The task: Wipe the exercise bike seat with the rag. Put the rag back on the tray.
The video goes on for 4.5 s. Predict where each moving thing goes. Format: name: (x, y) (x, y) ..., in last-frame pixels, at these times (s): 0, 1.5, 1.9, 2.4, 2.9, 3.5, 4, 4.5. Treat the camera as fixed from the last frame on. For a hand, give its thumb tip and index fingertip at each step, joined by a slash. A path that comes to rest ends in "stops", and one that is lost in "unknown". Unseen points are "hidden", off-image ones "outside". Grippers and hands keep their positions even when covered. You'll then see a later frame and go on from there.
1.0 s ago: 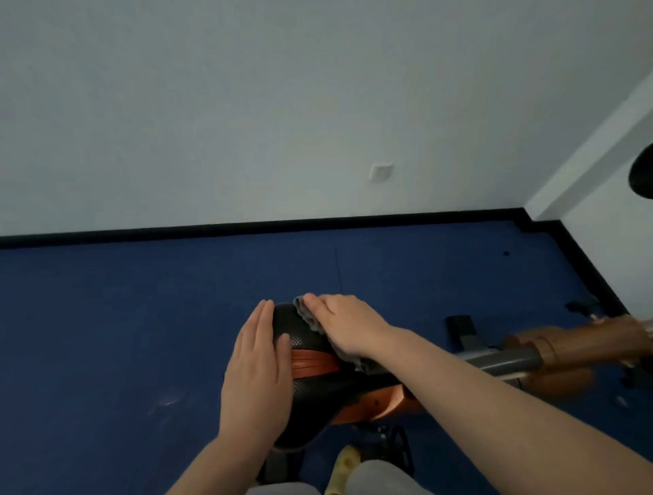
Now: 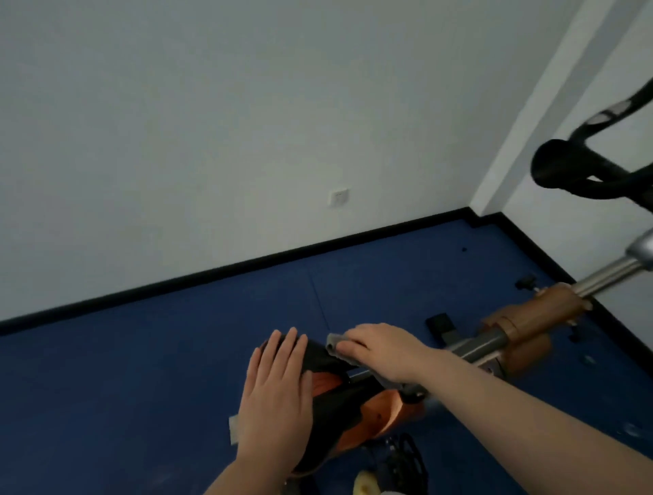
gray rag: (357, 359) hidden hidden outside outside outside outside outside
left hand: (310, 366)/(305, 330) outside outside outside outside outside outside outside

